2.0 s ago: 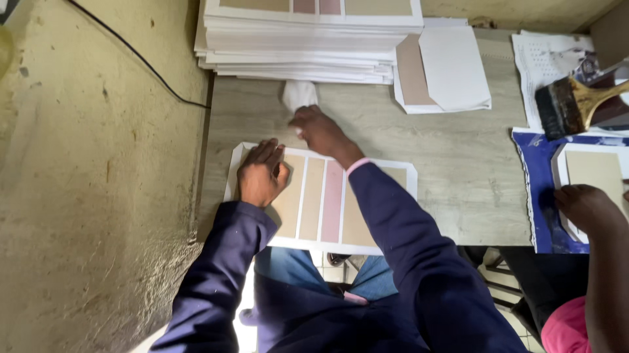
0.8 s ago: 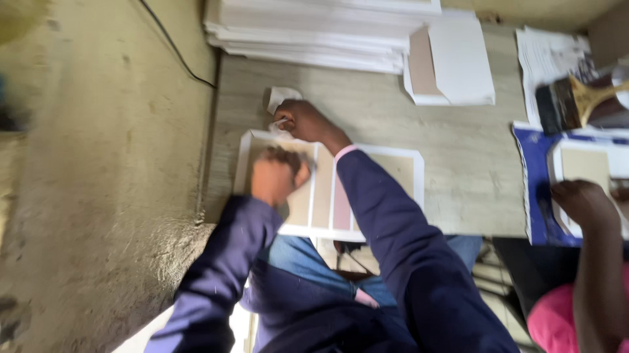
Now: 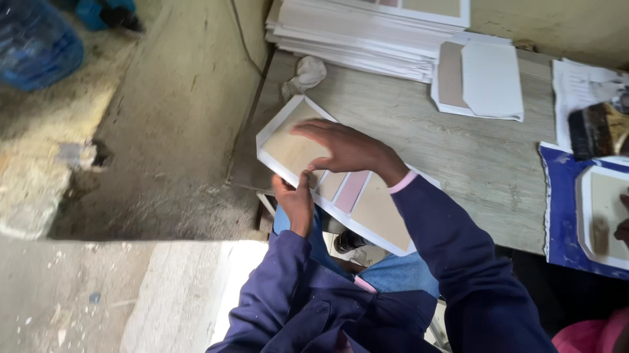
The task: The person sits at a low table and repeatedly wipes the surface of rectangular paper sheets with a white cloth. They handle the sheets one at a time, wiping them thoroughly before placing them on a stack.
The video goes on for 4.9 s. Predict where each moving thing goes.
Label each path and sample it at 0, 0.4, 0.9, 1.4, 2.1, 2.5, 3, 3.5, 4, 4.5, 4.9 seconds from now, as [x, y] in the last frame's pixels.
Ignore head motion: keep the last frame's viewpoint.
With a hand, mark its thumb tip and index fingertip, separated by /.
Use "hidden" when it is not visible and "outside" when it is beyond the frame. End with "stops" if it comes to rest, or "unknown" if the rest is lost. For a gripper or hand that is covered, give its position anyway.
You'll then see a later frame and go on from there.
white cloth: [306, 76] [306, 76] [306, 76] [306, 76] [306, 76] [306, 76] [306, 76] [306, 76] [305, 83] [414, 125] [374, 123]
white sheet with tan panels and pink stripe: [339, 181] [357, 185] [385, 152] [364, 162] [360, 166] [360, 163] stops
left hand: [305, 169]/[292, 171] [338, 188]/[309, 143] [329, 121]/[323, 102] [333, 124]/[334, 113] [357, 141]/[365, 122] [347, 141]/[364, 118] [332, 129]/[335, 123] [331, 130]/[328, 112] [331, 127]/[327, 120] [325, 123]/[327, 117] [323, 124]/[325, 118]
right hand: [313, 167]/[291, 135] [366, 128]/[381, 129] [476, 101]/[478, 99] [364, 139]/[379, 122] [365, 140]/[373, 137] [373, 145]/[390, 137] [385, 144]/[407, 140] [398, 145]/[419, 146] [301, 93]/[298, 86] [416, 132]/[421, 129] [378, 132]/[379, 130]

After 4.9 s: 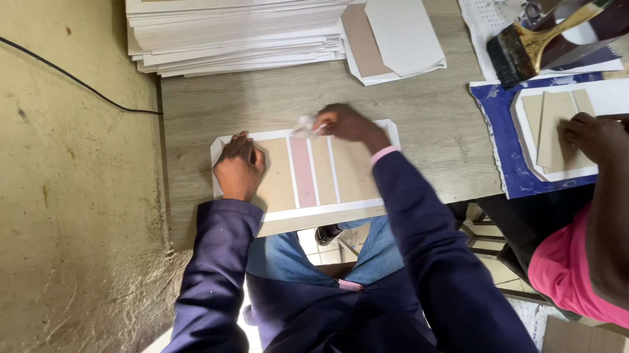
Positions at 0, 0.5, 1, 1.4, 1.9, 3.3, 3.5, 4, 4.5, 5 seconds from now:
white cloth: [307, 126] [259, 84] stops
white sheet with tan panels and pink stripe: [308, 171] [310, 176] [316, 239] [319, 209] [332, 240] [330, 240] [329, 242] [330, 244] [323, 234] [322, 240]
left hand: [252, 148]/[252, 140] [282, 196]/[283, 203] [263, 221]/[242, 214] [279, 165]/[265, 155] [280, 163]/[284, 157] [269, 178]/[266, 169] [260, 182]/[268, 172] [268, 184]/[274, 179] [268, 157]/[268, 154] [284, 182]/[278, 169]
right hand: [315, 134]/[315, 130] [295, 108]/[270, 77] [360, 205]/[377, 212] [370, 239]/[364, 234] [377, 159]/[369, 154] [372, 148]/[367, 153] [372, 149]/[367, 152] [373, 155]/[366, 160] [323, 161]/[329, 145] [290, 174]/[300, 167]

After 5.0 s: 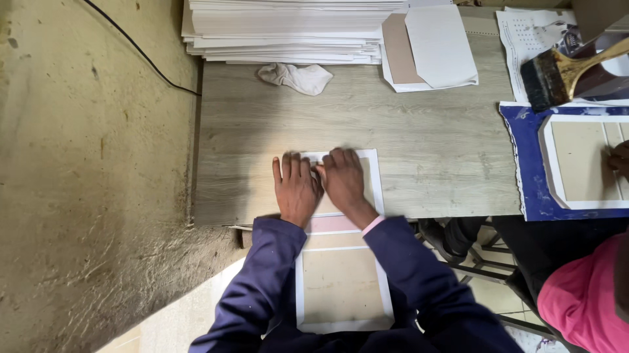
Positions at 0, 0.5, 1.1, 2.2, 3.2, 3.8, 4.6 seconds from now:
white cloth: [297, 77] [297, 77] [289, 128] hidden [404, 134] stops
white sheet with tan panels and pink stripe: [339, 233] [343, 233] [342, 234] [267, 299] [328, 233] [329, 231] [337, 227]
left hand: [310, 173]/[307, 159] [313, 172]/[316, 157] [313, 172]/[319, 163] [370, 185]/[363, 231] [271, 161]/[273, 153] [268, 162]/[268, 151] [279, 151]/[281, 146]
right hand: [316, 167]/[326, 161] [329, 173]/[357, 154] [307, 147]/[309, 147] [471, 339]/[413, 253] [363, 145]/[364, 142] [377, 145]/[373, 148] [376, 137]/[368, 142]

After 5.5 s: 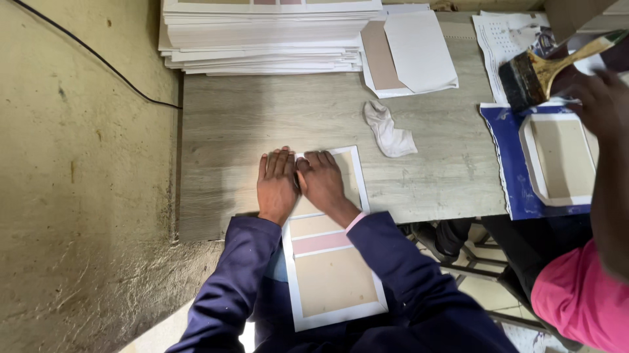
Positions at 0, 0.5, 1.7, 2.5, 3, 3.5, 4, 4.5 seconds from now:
white cloth: [388, 131] [388, 131] [392, 155] [405, 169] [383, 157] [347, 121] [319, 113] [309, 145]
white sheet with tan panels and pink stripe: [326, 234] [326, 233] [326, 234] [337, 128] [328, 162] [328, 161] [327, 160] [329, 170]
left hand: [296, 170]/[292, 155] [299, 165]/[298, 145] [285, 198]/[277, 200] [322, 210]/[300, 145] [316, 157]/[297, 136] [330, 166]/[304, 141] [316, 162]/[303, 137] [303, 162]/[292, 140]
right hand: [296, 169]/[299, 161] [307, 166]/[331, 153] [396, 154]/[400, 153] [413, 169]/[414, 170] [384, 162]/[384, 164] [347, 137]/[347, 140] [314, 126]/[316, 115] [310, 153]/[314, 153]

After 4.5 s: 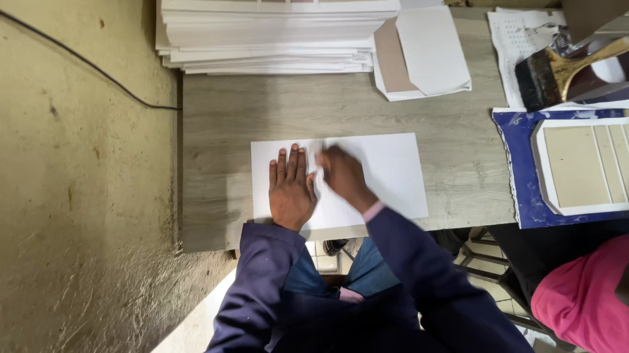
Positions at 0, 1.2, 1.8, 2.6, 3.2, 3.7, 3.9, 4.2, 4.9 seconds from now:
white cloth: [318, 155] [399, 174] [372, 138] [339, 161] [359, 133] [366, 144] [323, 212] [412, 215] [237, 188]
white sheet with tan panels and pink stripe: [339, 181] [338, 183] [346, 181] [345, 181] [343, 184] [346, 188] [348, 185] [350, 189] [552, 125]
left hand: [313, 173]/[301, 149] [337, 191]/[333, 165] [342, 194]/[352, 182] [306, 181]/[291, 151] [304, 180]/[290, 151] [307, 181]/[292, 151] [298, 175]/[287, 150] [360, 232]/[353, 186] [259, 203]/[253, 177]
right hand: [319, 162]/[323, 161] [392, 154]/[402, 155] [373, 140]/[367, 125] [338, 174]/[338, 174] [359, 140]/[358, 144] [363, 148]/[364, 153] [329, 223]/[324, 223] [402, 206]/[400, 206] [576, 180]/[566, 171]

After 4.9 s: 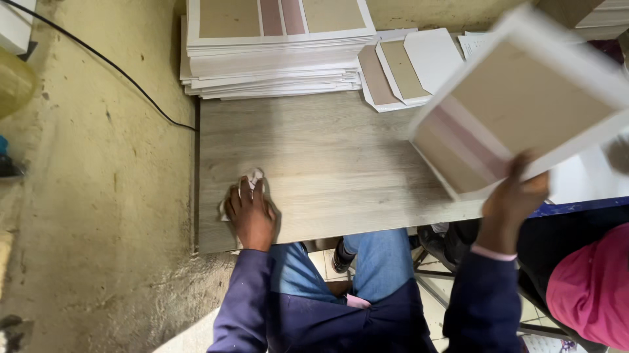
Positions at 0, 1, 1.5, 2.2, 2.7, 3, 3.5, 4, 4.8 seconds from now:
white cloth: [246, 189] [243, 182] [249, 182] [257, 180] [270, 134] stops
white sheet with tan panels and pink stripe: [511, 113] [275, 2] [284, 19] stops
white sheet with all-tan panels: [427, 68] [427, 68] [427, 68] [431, 65] [410, 137] [391, 228] [380, 227] [344, 222] [334, 206]
left hand: [266, 203]/[259, 180] [268, 201]/[259, 176] [273, 203]/[265, 177] [272, 198]/[266, 178] [301, 158]/[287, 147] [326, 251]/[329, 249] [316, 239]/[311, 221] [275, 199]/[269, 191] [279, 177]/[279, 164]
right hand: [531, 150]/[526, 147] [261, 33]/[246, 19] [435, 69]/[443, 55] [443, 76]/[475, 73] [433, 160]/[435, 170] [440, 244]/[423, 234] [430, 221]/[397, 216] [408, 171]/[404, 170] [330, 185]/[334, 155]

